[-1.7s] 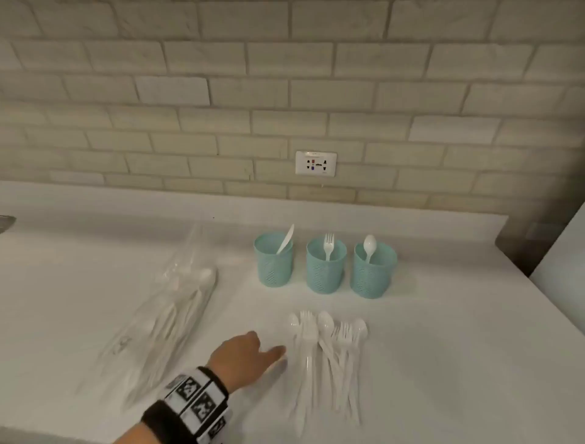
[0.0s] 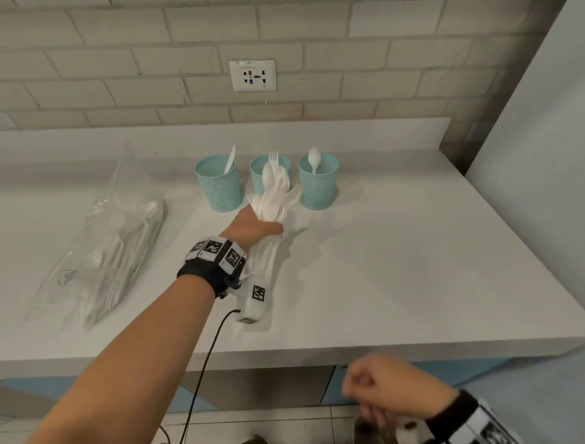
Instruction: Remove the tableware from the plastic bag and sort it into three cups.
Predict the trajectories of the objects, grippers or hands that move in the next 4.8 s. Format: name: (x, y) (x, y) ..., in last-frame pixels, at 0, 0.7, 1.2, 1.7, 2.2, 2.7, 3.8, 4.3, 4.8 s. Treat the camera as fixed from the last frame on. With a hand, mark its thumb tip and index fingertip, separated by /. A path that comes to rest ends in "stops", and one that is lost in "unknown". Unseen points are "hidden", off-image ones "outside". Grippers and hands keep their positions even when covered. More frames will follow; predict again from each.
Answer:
bundle of white plastic cutlery: (271, 211) (238, 196) (241, 203) (252, 201) (244, 191) (243, 192) (235, 187) stops
few white plastic spoons: hidden (245, 162) (220, 148) (273, 110) (314, 148) (301, 153) stops
few white plastic forks: hidden hidden hidden hidden hidden hidden hidden (243, 147) (226, 150)
left hand: (287, 230)/(276, 209) (237, 210)/(237, 195) (235, 209)/(239, 186) (245, 205)/(244, 189) (242, 194)/(246, 184) (248, 183)/(250, 171) (236, 179)/(238, 167) (237, 177)/(239, 162) (236, 184)/(239, 172)
right hand: (341, 390)/(348, 405) (253, 149)/(258, 152) (203, 159)/(220, 151) (288, 86)/(287, 85) (313, 144)/(315, 134) (234, 167)/(237, 162) (237, 149)/(241, 144) (241, 137)/(243, 138) (211, 161)/(216, 155)

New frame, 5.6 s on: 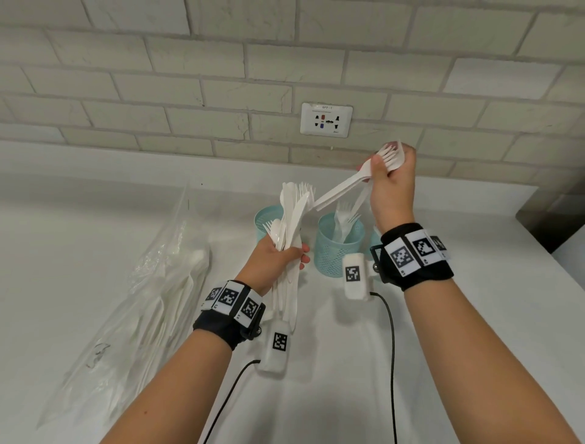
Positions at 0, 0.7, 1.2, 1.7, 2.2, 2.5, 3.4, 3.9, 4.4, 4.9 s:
bundle of white plastic cutlery: (290, 240) (279, 238) (283, 239) (284, 234) (283, 233) (279, 233) (273, 231) (252, 223) (230, 222) (260, 230)
few white plastic forks: (361, 176) (347, 195) (336, 212) (329, 219) stops
few white plastic knives: hidden hidden hidden hidden (318, 221) (305, 205) (295, 203) (303, 191) (280, 212) hidden
left hand: (301, 251)/(302, 240) (292, 250)/(292, 234) (299, 241)/(300, 229) (302, 237)/(305, 227) (299, 243)/(297, 235) (296, 241)/(293, 230) (279, 226)/(291, 236) (259, 224)/(265, 234) (239, 228)/(246, 235) (274, 228)/(281, 239)
right hand: (377, 157)/(387, 145) (348, 173)/(355, 156) (315, 211)/(330, 190) (295, 227)/(301, 232) (330, 176)/(325, 180) (277, 210)/(296, 213) (283, 210)/(286, 207) (306, 172)/(298, 167) (272, 195)/(276, 182) (284, 191)/(278, 191)

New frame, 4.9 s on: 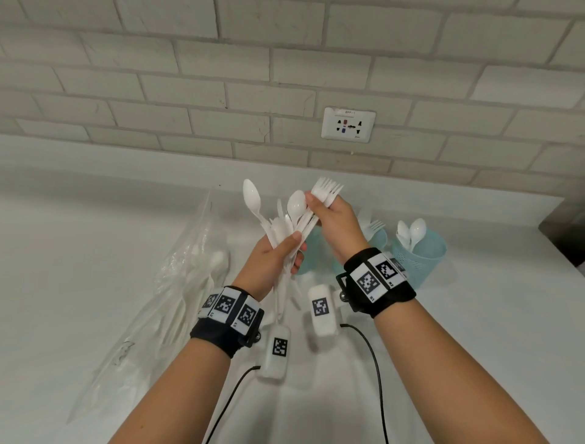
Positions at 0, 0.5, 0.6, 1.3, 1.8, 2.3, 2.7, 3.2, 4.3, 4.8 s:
bundle of white plastic cutlery: (283, 233) (294, 233) (297, 233) (321, 239) (328, 247) (337, 243) (342, 244) (343, 240) (347, 252) (344, 240)
stack of white plastic forks: (317, 206) (390, 185) (377, 206) (367, 219) (361, 228) stops
pair of white plastic spoons: hidden hidden hidden (341, 219) (374, 199) (438, 215) hidden hidden hidden hidden
white plastic spoon: hidden hidden hidden hidden (331, 239) (340, 234) (346, 234) (359, 219) (419, 234) hidden
left hand: (298, 233)/(304, 244) (310, 238)/(316, 236) (313, 238)/(320, 235) (340, 245)/(342, 249) (353, 249)/(346, 250) (361, 245)/(356, 246) (367, 252)/(358, 247) (374, 239)/(366, 240) (355, 236)/(369, 225) (353, 240)/(367, 238)
right hand: (309, 196)/(302, 196) (385, 179)/(378, 171) (367, 203)/(365, 193) (317, 210)/(337, 189) (379, 183)/(390, 171) (434, 211)/(457, 175) (363, 231)/(370, 223) (360, 222)/(365, 218) (404, 230)/(418, 204) (359, 190)/(364, 189)

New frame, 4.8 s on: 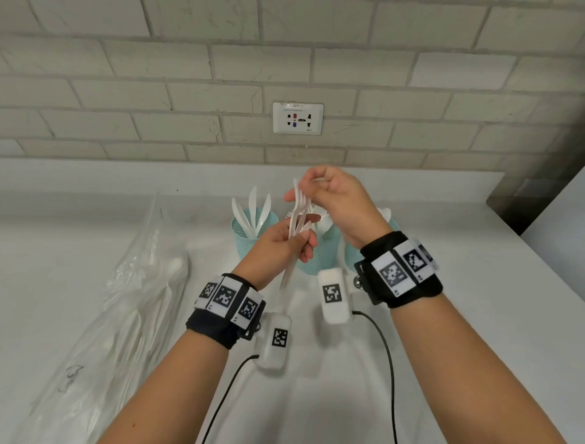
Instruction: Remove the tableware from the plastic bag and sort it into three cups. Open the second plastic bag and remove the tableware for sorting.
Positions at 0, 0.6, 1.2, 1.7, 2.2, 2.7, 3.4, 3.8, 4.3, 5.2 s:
bundle of white plastic cutlery: (296, 233) (232, 159) hidden hidden hidden hidden hidden hidden hidden hidden
clear zip bag of cutlery: (117, 331) (117, 331) (117, 331) (200, 313) (316, 298) (301, 293) (310, 281) (312, 284) (314, 298) (326, 312)
left hand: (305, 233)/(318, 229) (235, 155)/(242, 141) (155, 232)/(132, 209) (229, 271)/(225, 265) (261, 262)/(263, 263) (262, 244)/(274, 230) (220, 231)/(242, 228) (250, 236)/(256, 228) (310, 262)/(320, 262) (311, 333)/(310, 310)
right hand: (301, 182)/(305, 181) (326, 201)/(327, 193) (280, 203)/(280, 185) (229, 255)/(225, 246) (391, 255)/(387, 250) (314, 249)/(314, 237) (396, 241)/(393, 246) (390, 245)/(393, 232) (343, 277)/(339, 280) (370, 314)/(353, 304)

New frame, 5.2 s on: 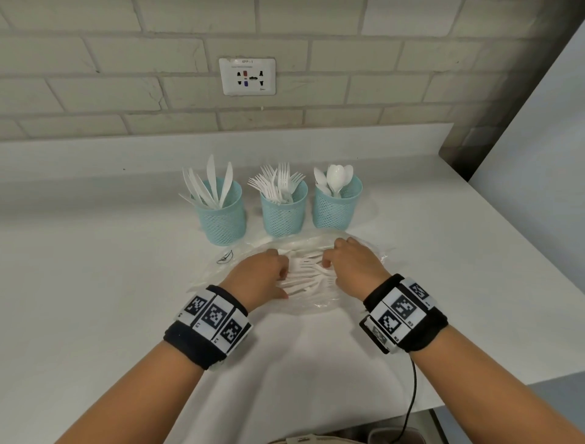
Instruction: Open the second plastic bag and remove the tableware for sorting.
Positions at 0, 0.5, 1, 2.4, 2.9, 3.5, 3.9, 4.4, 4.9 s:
clear zip bag of cutlery: (300, 273) (298, 275) (298, 276) (298, 282) (293, 285) (293, 285) (290, 287) (305, 276) (286, 282)
second bundle of white plastic cutlery: (304, 273) (298, 275) (302, 274) (304, 282) (299, 283) (306, 283) (308, 281) (298, 235) (296, 180)
left hand: (287, 294)/(284, 272) (287, 300)/(288, 252) (283, 297)/(280, 267) (282, 306)/(278, 276) (293, 314)/(284, 281) (296, 307)/(290, 288) (302, 305)/(293, 285) (297, 258)/(290, 245) (318, 199)/(310, 195)
right hand: (341, 268)/(324, 262) (324, 280)/(310, 273) (329, 285)/(319, 254) (338, 296)/(324, 263) (325, 294)/(307, 261) (339, 258)/(312, 244) (334, 251)/(313, 246) (338, 241)/(335, 224) (327, 152)/(310, 163)

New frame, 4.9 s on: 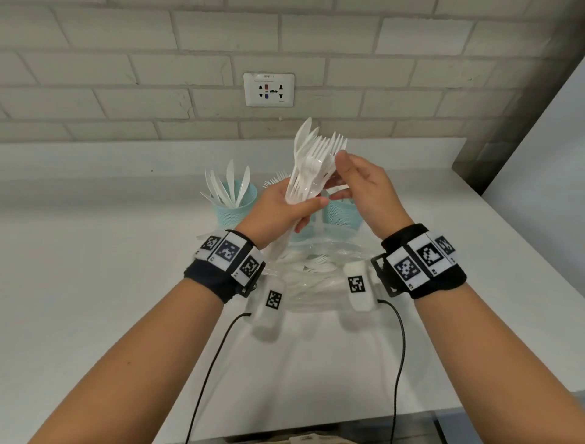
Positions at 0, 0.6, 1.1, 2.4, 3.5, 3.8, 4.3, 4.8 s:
second bundle of white plastic cutlery: (306, 181) (280, 185) (281, 184) (252, 180) (272, 186) (269, 189) (273, 188) (269, 193)
pair of white plastic forks: (329, 160) (357, 133) (313, 169) (303, 176) hidden hidden hidden hidden
white plastic spoon: hidden hidden (284, 173) (254, 166) (294, 159) (353, 137) hidden hidden
white plastic fork: hidden hidden hidden hidden hidden (271, 173) (277, 171) (308, 131)
left hand: (326, 200)/(319, 196) (302, 195)/(293, 200) (306, 197)/(303, 189) (284, 188)/(267, 194) (298, 196)/(285, 200) (292, 196)/(280, 205) (298, 199)/(284, 206) (296, 200)/(281, 207)
right hand: (336, 157)/(320, 167) (375, 109)/(357, 104) (292, 169)/(296, 171) (289, 182)/(293, 169) (290, 133)/(291, 132) (354, 109)/(357, 110) (312, 157)/(319, 152) (320, 113)/(326, 117)

